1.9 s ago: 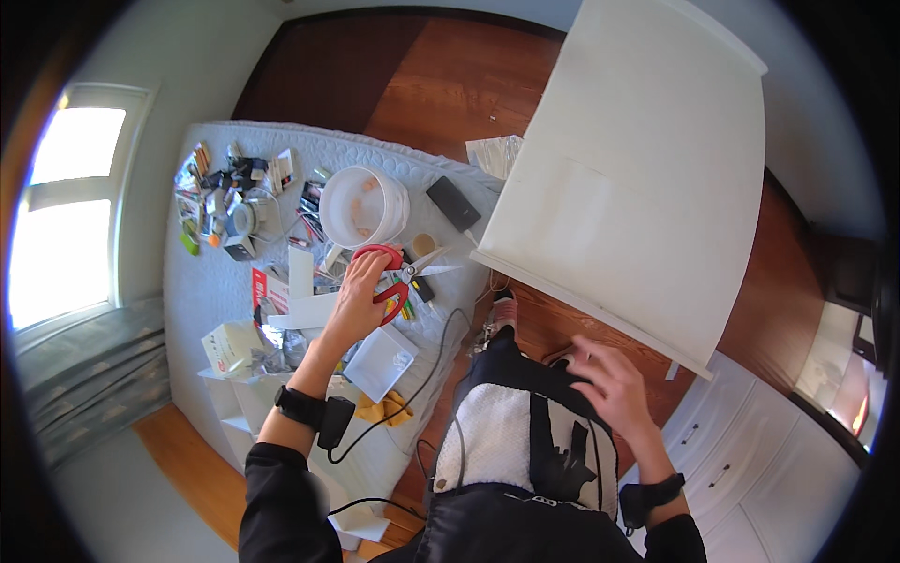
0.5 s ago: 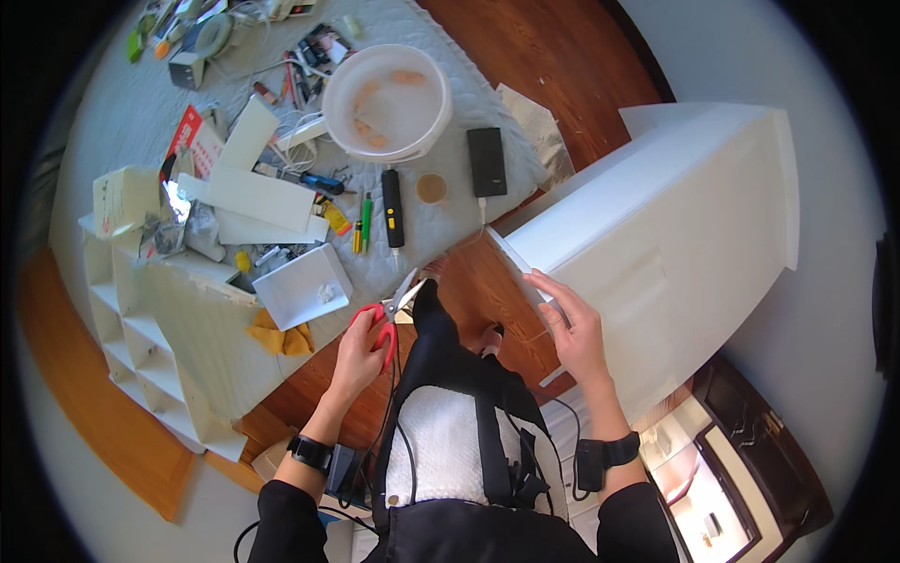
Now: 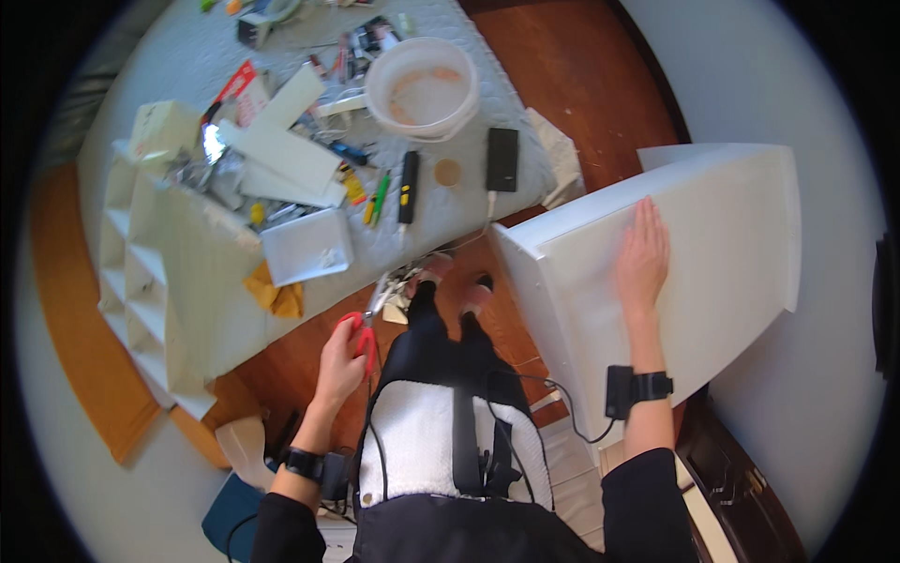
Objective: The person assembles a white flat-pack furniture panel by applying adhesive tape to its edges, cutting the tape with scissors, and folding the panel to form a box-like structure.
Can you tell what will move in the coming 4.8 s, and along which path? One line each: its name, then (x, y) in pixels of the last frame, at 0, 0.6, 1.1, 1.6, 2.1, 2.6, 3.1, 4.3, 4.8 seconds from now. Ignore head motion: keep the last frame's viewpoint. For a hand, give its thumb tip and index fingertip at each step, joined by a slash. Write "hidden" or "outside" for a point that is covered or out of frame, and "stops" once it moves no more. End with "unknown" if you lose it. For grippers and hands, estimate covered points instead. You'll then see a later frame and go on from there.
red-handled scissors: (368, 321) (358, 405) (310, 289) (313, 265) (310, 241) stops
long white adhesive strip: hidden hidden hidden hidden hidden (289, 170) (269, 196) (595, 429) (585, 431)
short white adhesive strip: (285, 155) (285, 155) (285, 155) (285, 155) (285, 155) (281, 149) (269, 175) (446, 257) (200, 224)
left hand: (364, 348)/(363, 322) (370, 412)/(365, 408) (317, 302)/(309, 296) (310, 276)/(309, 262) (317, 196)/(308, 192) (292, 162)/(297, 162) (262, 203)/(274, 188) (338, 424)/(353, 406) (224, 431)/(209, 401)
right hand: (629, 233)/(639, 206) (591, 247)/(607, 208) (605, 324)/(597, 293) (581, 273)/(584, 234) (582, 271)/(590, 231) (577, 272)/(584, 232) (570, 216)/(606, 186) (593, 477)/(596, 472) (541, 465)/(540, 434)

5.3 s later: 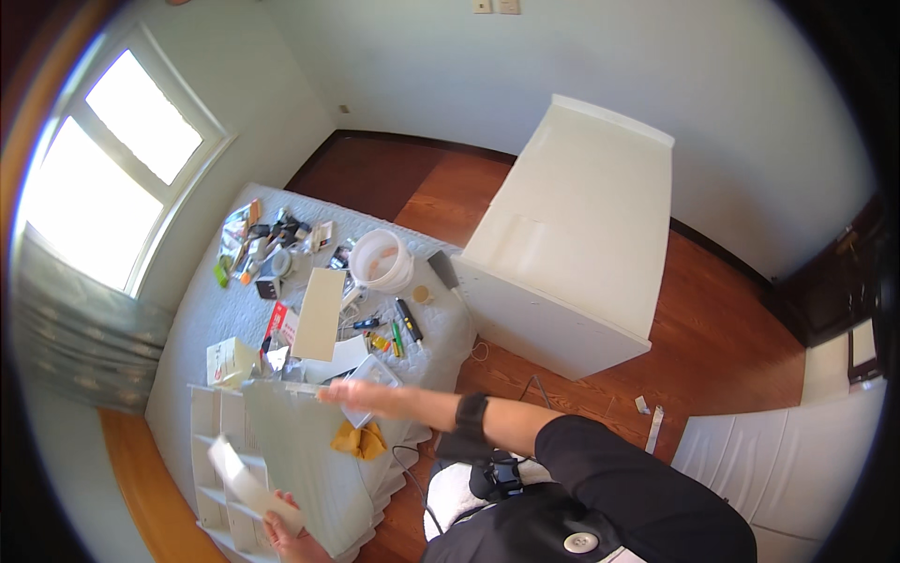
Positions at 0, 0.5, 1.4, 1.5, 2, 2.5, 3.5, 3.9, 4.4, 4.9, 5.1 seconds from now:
long white adhesive strip: (253, 486) (622, 294) (784, 426) (789, 417) (785, 376) (798, 367) (805, 311) (755, 248) (683, 221) (669, 192) (678, 184)
short white adhesive strip: (319, 314) (358, 304) (358, 304) (358, 304) (358, 304) (358, 304) (358, 304) (358, 304) (358, 304) hidden hidden
large white panel furniture unit: (577, 225) (577, 225) (577, 225) (577, 225) (577, 225) (577, 225) (577, 225) (577, 225) (577, 225) (549, 340) (553, 332)
crumpled silver backing film: (483, 454) (483, 454) (483, 454) (483, 454) (483, 454) (483, 460) (468, 500) (460, 519) stops
left hand: (272, 511)/(274, 495) (473, 331)/(470, 305) (600, 337)/(588, 311) (604, 341)/(592, 314) (598, 351)/(588, 327) (514, 471)/(509, 474) (445, 423)/(445, 425) (504, 505)/(499, 508) (562, 475)/(562, 464) (563, 454)/(566, 439) (554, 463)/(560, 444)
right hand: (325, 391)/(323, 392) (616, 337)/(594, 328) (783, 431)/(774, 427) (785, 426)/(776, 424) (787, 386)/(779, 383) (800, 378)/(793, 373) (781, 328)/(783, 311) (733, 268)/(733, 253) (696, 279)/(705, 271) (708, 257)/(718, 249) (717, 247)/(726, 238)

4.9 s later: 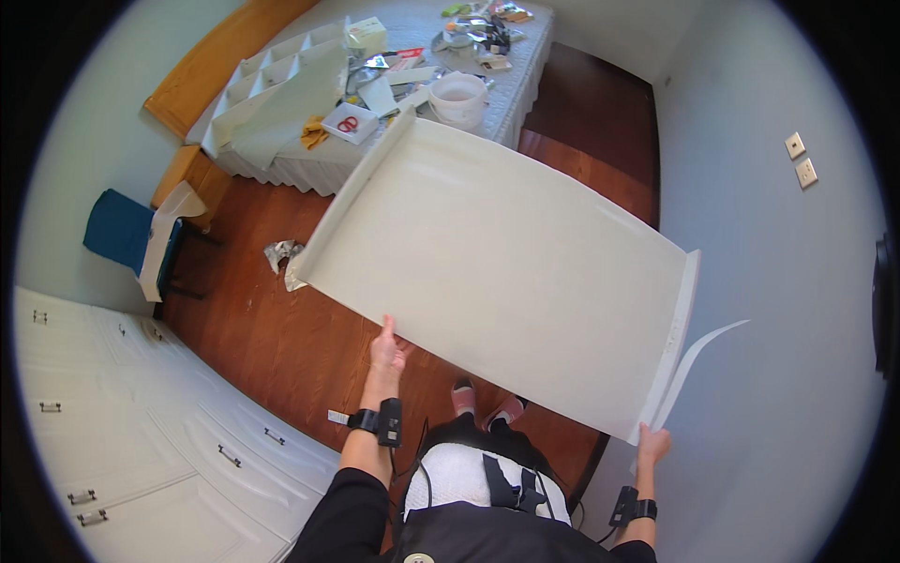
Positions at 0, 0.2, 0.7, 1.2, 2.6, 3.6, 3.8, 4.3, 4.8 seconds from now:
long white adhesive strip: (692, 352) (705, 353) (712, 362) (751, 338) (660, 402) (653, 415) (657, 407) (663, 398) (658, 402)
large white panel furniture unit: (499, 267) (502, 264) (504, 269) (572, 336) stops
left hand: (384, 311)/(400, 316) (371, 295)/(394, 305) (380, 304)/(380, 306) (688, 418)/(686, 422) (596, 491)/(595, 501) (594, 494)/(592, 504) (601, 485)/(600, 496) (609, 478)/(604, 489) (600, 477)/(607, 483)
right hand: (642, 424)/(652, 436) (659, 423)/(670, 434) (692, 410)/(685, 408) (744, 366)/(732, 335) (697, 286)/(699, 285) (666, 414)/(654, 417) (672, 400)/(659, 403) (666, 419)/(653, 421) (648, 446)/(631, 444)

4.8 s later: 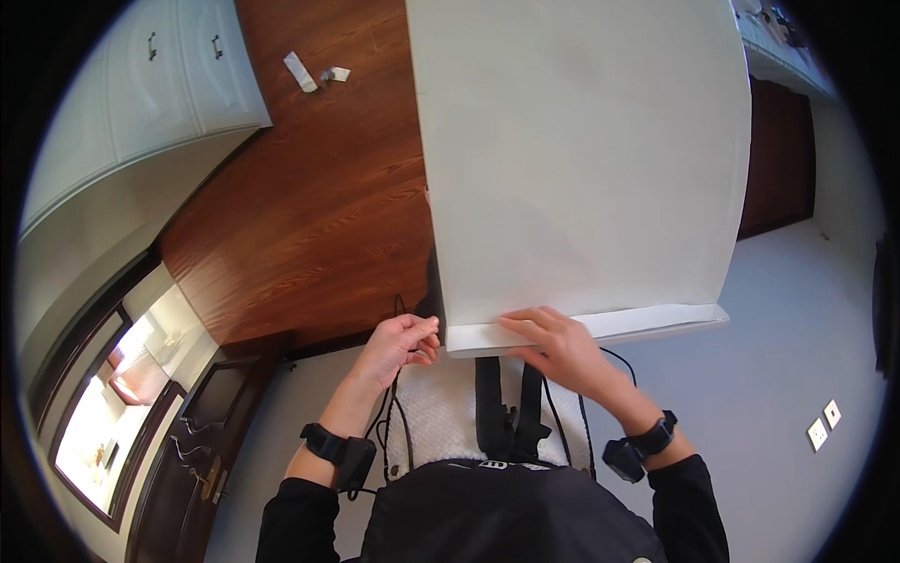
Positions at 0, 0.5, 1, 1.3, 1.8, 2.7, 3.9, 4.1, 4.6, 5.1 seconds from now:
long white adhesive strip: (579, 325) (609, 325) (675, 503) (686, 531) (722, 520) (692, 548) (726, 503) (728, 496) (734, 499) (704, 535)
left hand: (435, 317)/(433, 333) (461, 302)/(457, 299) (501, 481)/(509, 438) (525, 534)/(541, 500) (531, 553)/(559, 530) outside/(533, 558) (507, 546)/(534, 504) (502, 534)/(529, 492) (506, 546)/(527, 512) outside/(556, 562)
right hand: (514, 352)/(504, 325) (489, 297)/(480, 293) (537, 494)/(450, 431) (563, 551)/(511, 534) (573, 493)/outside (545, 542)/outside (562, 518)/outside (559, 513)/outside (560, 516)/outside (583, 544)/outside

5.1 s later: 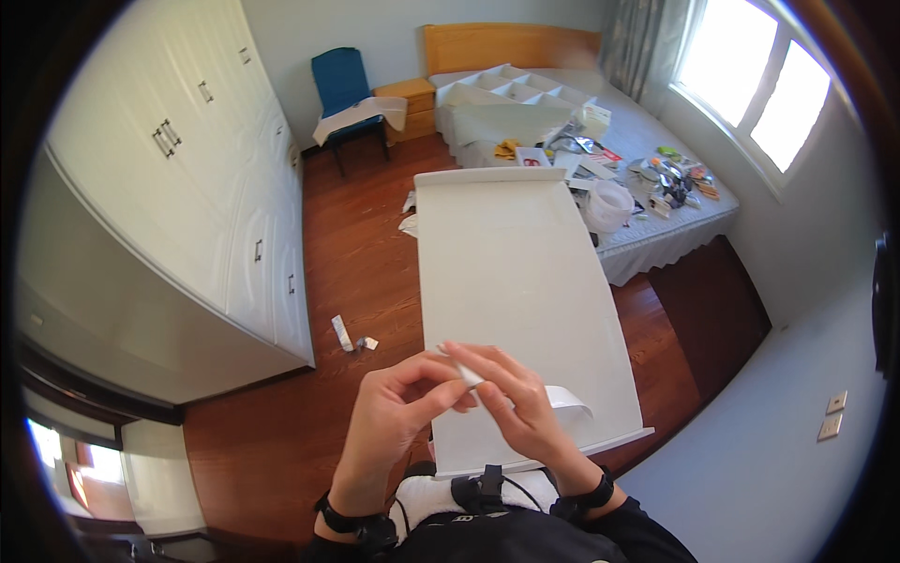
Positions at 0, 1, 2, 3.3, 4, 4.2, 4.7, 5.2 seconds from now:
long white adhesive strip: (561, 398) (465, 358) (470, 357) (514, 394) (509, 414) (512, 417) stops
left hand: (456, 384)/(462, 388) (475, 372)/(473, 367) (469, 371)/(474, 363) (455, 367)/(456, 354) (444, 376)/(456, 361) (444, 378)/(459, 368) (445, 385)/(460, 381) (447, 384)/(461, 377)
right hand: (473, 385)/(450, 344) (494, 372)/(473, 346) (488, 370)/(471, 341) (520, 350)/(506, 334) (473, 367)/(475, 354) (472, 371)/(479, 363) (463, 379)/(487, 370) (461, 380)/(475, 374)

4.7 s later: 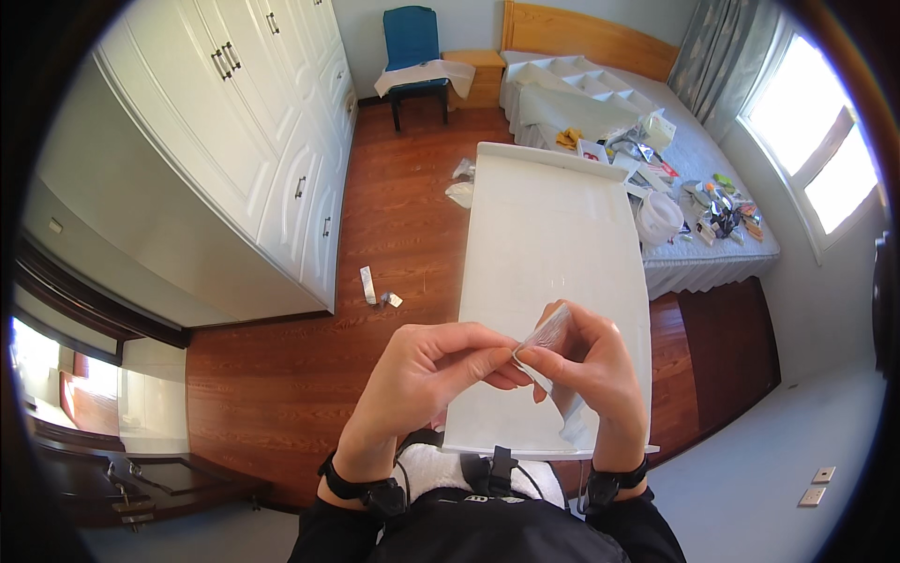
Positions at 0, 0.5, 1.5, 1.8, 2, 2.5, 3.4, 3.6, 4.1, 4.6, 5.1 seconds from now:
long white adhesive strip: (562, 398) (563, 406) (563, 411) (563, 405) (543, 380) (590, 373) (555, 417) (563, 424) (557, 415) (571, 401) (572, 369)
left hand: (500, 354)/(514, 353) (502, 353)/(517, 349) (500, 359)/(511, 349) (495, 354)/(501, 339) (504, 335)/(505, 324) (536, 341)/(543, 330) (566, 362)/(566, 344) (574, 370)/(575, 354) (570, 376)/(576, 365) (560, 377)/(573, 371) (567, 391)/(569, 399)
right hand: (518, 351)/(540, 347) (516, 352)/(529, 349) (518, 361)/(528, 352) (531, 349)/(530, 337) (557, 334)/(550, 306) (560, 349)/(560, 317) (581, 361)/(559, 273) (603, 352)/(548, 276) (594, 365)/(562, 285) (586, 373)/(559, 294) (576, 376)/(560, 320)

